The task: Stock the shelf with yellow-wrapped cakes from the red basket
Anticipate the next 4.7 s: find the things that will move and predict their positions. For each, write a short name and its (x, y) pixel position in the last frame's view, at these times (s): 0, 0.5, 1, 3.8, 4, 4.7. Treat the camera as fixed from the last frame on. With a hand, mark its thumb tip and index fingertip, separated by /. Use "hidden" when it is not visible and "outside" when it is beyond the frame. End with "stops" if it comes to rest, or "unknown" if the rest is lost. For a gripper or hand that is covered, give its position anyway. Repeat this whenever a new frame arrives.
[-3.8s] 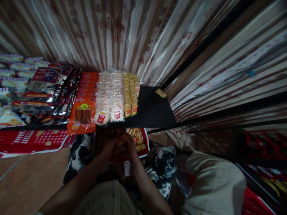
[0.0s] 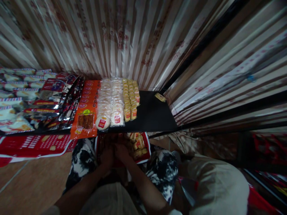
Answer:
yellow-wrapped cake: hidden (116, 145) (132, 136) (139, 104) stops
right hand: (115, 147)/(111, 147) (120, 144)/(119, 138) (133, 140)/(133, 137) (124, 152)/(121, 144) (123, 151)/(119, 144) (139, 140)/(139, 136)

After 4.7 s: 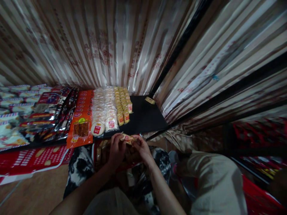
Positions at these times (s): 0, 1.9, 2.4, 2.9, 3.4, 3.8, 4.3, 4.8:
yellow-wrapped cake: (129, 139) (131, 110) stops
right hand: (132, 141)/(132, 137) (132, 109)/(131, 105) (132, 109)/(132, 105) (132, 106)/(131, 104) (136, 100)/(130, 100) (136, 97)/(129, 97) (136, 96)/(129, 97) (134, 95)/(127, 96)

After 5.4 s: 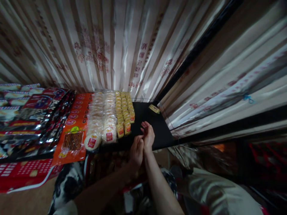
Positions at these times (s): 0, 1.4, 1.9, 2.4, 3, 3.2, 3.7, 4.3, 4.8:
yellow-wrapped cake: hidden hidden hidden hidden (132, 174) (139, 164) (140, 135) (134, 123) (132, 123)
left hand: (142, 139)/(144, 138) (110, 164)/(110, 165) unknown
right hand: (150, 125)/(145, 122) (117, 163)/(114, 158) (119, 165)/(121, 157) (126, 172)/(126, 169) (135, 184)/(131, 174) (143, 171)/(140, 164) (141, 136)/(140, 133) (134, 125)/(133, 122) (133, 125)/(133, 121)

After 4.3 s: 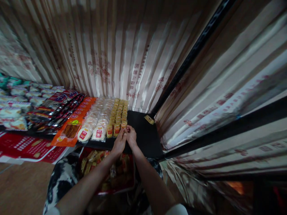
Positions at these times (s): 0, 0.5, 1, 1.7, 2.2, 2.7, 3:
left hand: (125, 133)/(125, 128) (124, 133)/(124, 129) (121, 144)/(124, 140) (110, 171)/(113, 168) (107, 164)/(107, 163) (106, 161)/(105, 161) (113, 155)/(111, 151)
right hand: (125, 129)/(125, 127) (124, 129)/(125, 126) (125, 132)/(127, 129) (115, 169)/(113, 161) (113, 167)/(109, 163) (115, 163)/(117, 161) (121, 158)/(119, 160)

